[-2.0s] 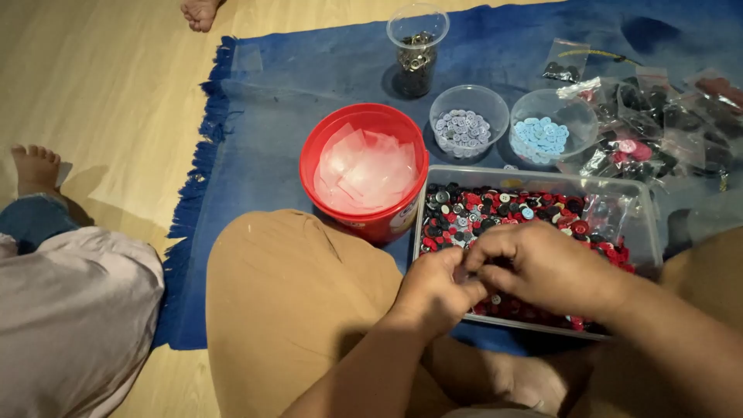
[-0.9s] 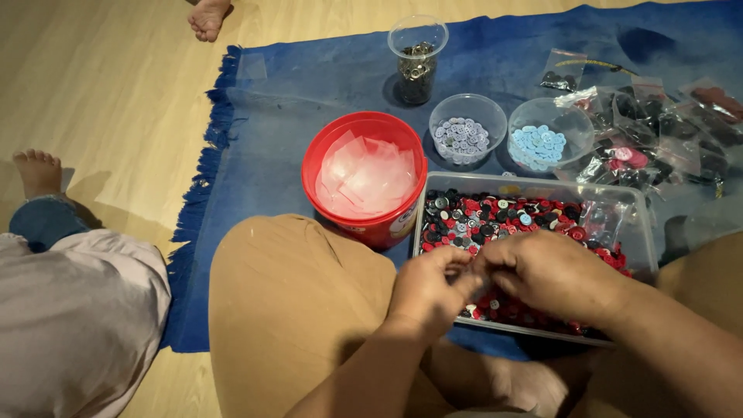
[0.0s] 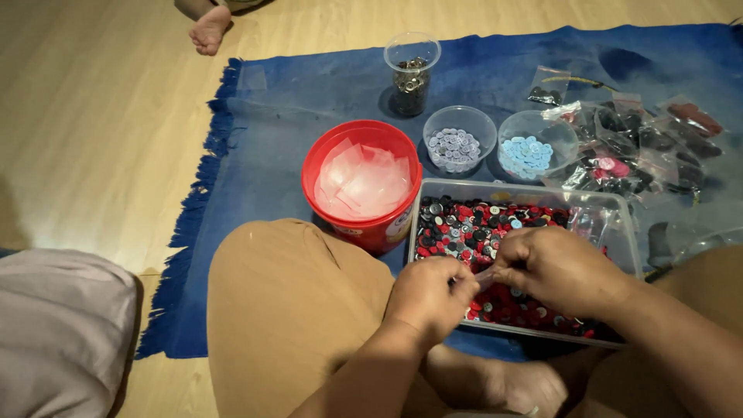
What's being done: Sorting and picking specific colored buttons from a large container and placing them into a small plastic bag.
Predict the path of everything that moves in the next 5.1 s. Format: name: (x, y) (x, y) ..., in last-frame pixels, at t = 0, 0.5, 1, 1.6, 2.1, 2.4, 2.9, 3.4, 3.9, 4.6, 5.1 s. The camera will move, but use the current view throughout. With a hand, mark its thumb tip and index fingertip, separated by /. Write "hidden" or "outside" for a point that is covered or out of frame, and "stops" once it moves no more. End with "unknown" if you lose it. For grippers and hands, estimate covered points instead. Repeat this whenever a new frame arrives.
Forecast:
small clear plastic bag: (483, 279) (479, 289) (477, 289) (525, 215) hidden hidden hidden hidden hidden hidden hidden
small clear plastic bag: hidden hidden hidden hidden hidden hidden hidden hidden (358, 148) (494, 266) (481, 243)
left hand: (468, 286)/(466, 287) (467, 281)/(469, 282) (466, 283)/(467, 277) (471, 305)/(459, 272) (466, 305)/(467, 281) (465, 271)/(470, 262) (393, 181)/(400, 171) (367, 206)/(366, 208) (376, 172)/(364, 190) (492, 271)/(506, 256) (483, 256)/(480, 272)
right hand: (500, 279)/(510, 278) (496, 287)/(490, 284) (499, 282)/(496, 283) (564, 209)/(548, 207) (538, 259)/(532, 245) (507, 308)/(478, 269) (532, 269)/(520, 268) (530, 273)/(514, 266) (525, 277)/(514, 269) (499, 247)/(484, 243) (501, 234)/(502, 187)

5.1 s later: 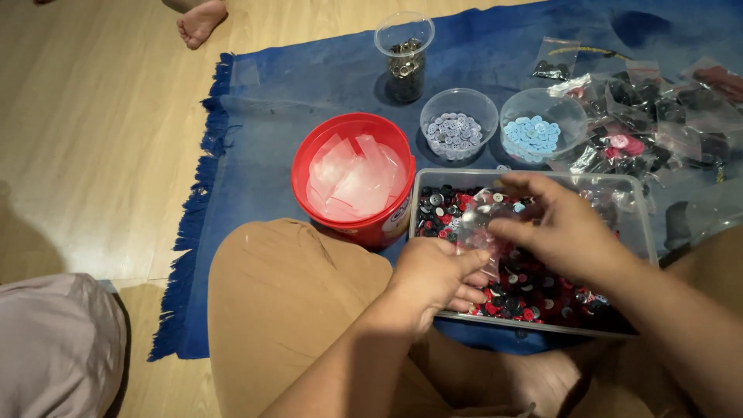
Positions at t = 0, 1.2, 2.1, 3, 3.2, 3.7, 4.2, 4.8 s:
small clear plastic bag: (479, 242) (474, 257) (475, 242) (452, 244) (454, 248) (452, 258) (457, 255) (442, 248)
left hand: (482, 255)/(480, 271) (470, 244)/(467, 264) (470, 264)/(469, 257) (448, 259)/(454, 237) (447, 270)/(453, 236) (451, 273)/(453, 238) (467, 271)/(453, 240) (454, 254)/(443, 236)
right hand: (500, 231)/(501, 180) (480, 264)/(480, 270) (493, 247)/(492, 241) (460, 259)/(458, 267) (462, 267)/(464, 268) (457, 269)/(465, 270) (569, 256)/(557, 229) (528, 257)/(513, 246)

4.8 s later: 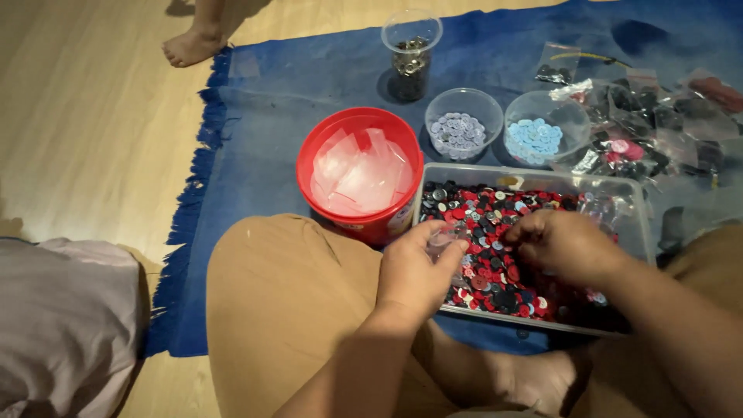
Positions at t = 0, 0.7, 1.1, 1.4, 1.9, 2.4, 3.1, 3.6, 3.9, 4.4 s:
small clear plastic bag: (447, 243) (442, 248) (447, 258) (449, 260) (453, 266) (457, 271) (448, 255) (451, 268) stops
left hand: (459, 248)/(448, 231) (448, 257)/(441, 239) (450, 273)/(443, 250) (452, 277)/(449, 255) (455, 282)/(450, 259) (456, 291)/(450, 259) (446, 268)/(442, 242) (448, 284)/(449, 259) (452, 289)/(451, 265) (454, 292)/(450, 264)
right hand: (529, 254)/(514, 244) (509, 241)/(489, 221) (545, 247)/(531, 244) (557, 239)/(542, 229) (501, 261)/(495, 260) (514, 260)/(509, 261) (512, 294)/(504, 288) (530, 246)/(516, 251) (530, 248)/(520, 250) (534, 242)/(528, 241)

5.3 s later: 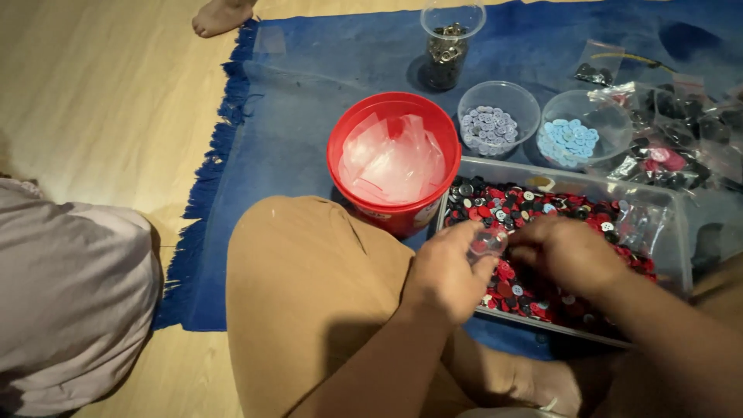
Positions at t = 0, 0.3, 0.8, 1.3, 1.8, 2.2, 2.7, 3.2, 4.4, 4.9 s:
small clear plastic bag: (486, 244) (484, 246) (484, 251) (490, 260) (485, 266) (493, 259) stops
left hand: (489, 262)/(479, 227) (484, 262)/(477, 229) (482, 269)/(474, 238) (484, 274)/(480, 249) (480, 284)/(480, 256) (484, 275)/(481, 256) (485, 275)/(479, 259) (484, 277)/(478, 255) (493, 283)/(481, 264) (492, 281)/(482, 256)
right hand: (522, 257)/(512, 244) (530, 261)/(523, 257) (505, 270)/(498, 263) (544, 257)/(530, 259) (516, 285)/(489, 281) (585, 254)/(579, 237) (551, 249)/(539, 239) (554, 240)/(549, 245) (512, 258)/(496, 257) (561, 242)/(551, 240)

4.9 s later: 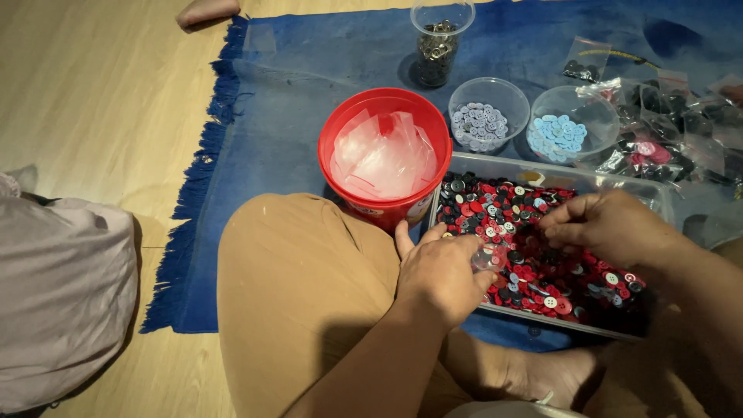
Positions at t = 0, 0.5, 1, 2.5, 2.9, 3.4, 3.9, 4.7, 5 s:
right hand: (555, 237)/(545, 235) (534, 229)/(527, 236) (536, 266)/(533, 264) (500, 271)/(502, 265) (503, 259)/(506, 258) (512, 278)/(507, 267) (505, 251)/(496, 248) (517, 281)/(511, 287) (590, 223)/(578, 223)

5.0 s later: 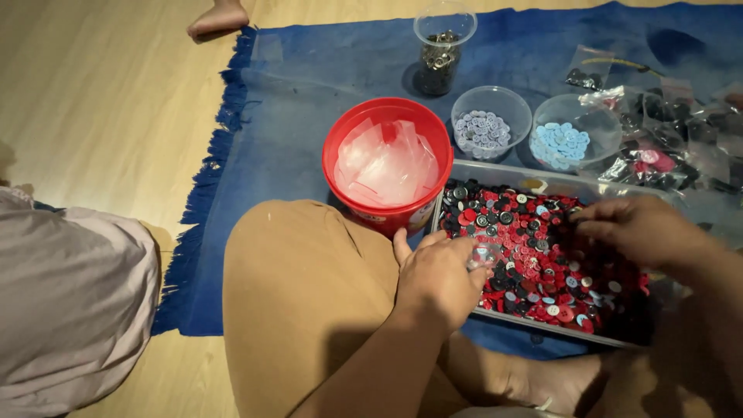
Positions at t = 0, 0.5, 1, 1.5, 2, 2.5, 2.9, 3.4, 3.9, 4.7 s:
small clear plastic bag: (483, 254) (482, 253) (484, 254) (477, 253) (484, 254) (482, 261) (483, 265) stops
right hand: (587, 228)/(575, 227) (535, 249)/(525, 237) (527, 228)/(525, 222) (496, 261)/(480, 261) (530, 246)/(524, 202) (494, 279)/(491, 274) (493, 280)/(493, 277) (501, 280)/(496, 281) stops

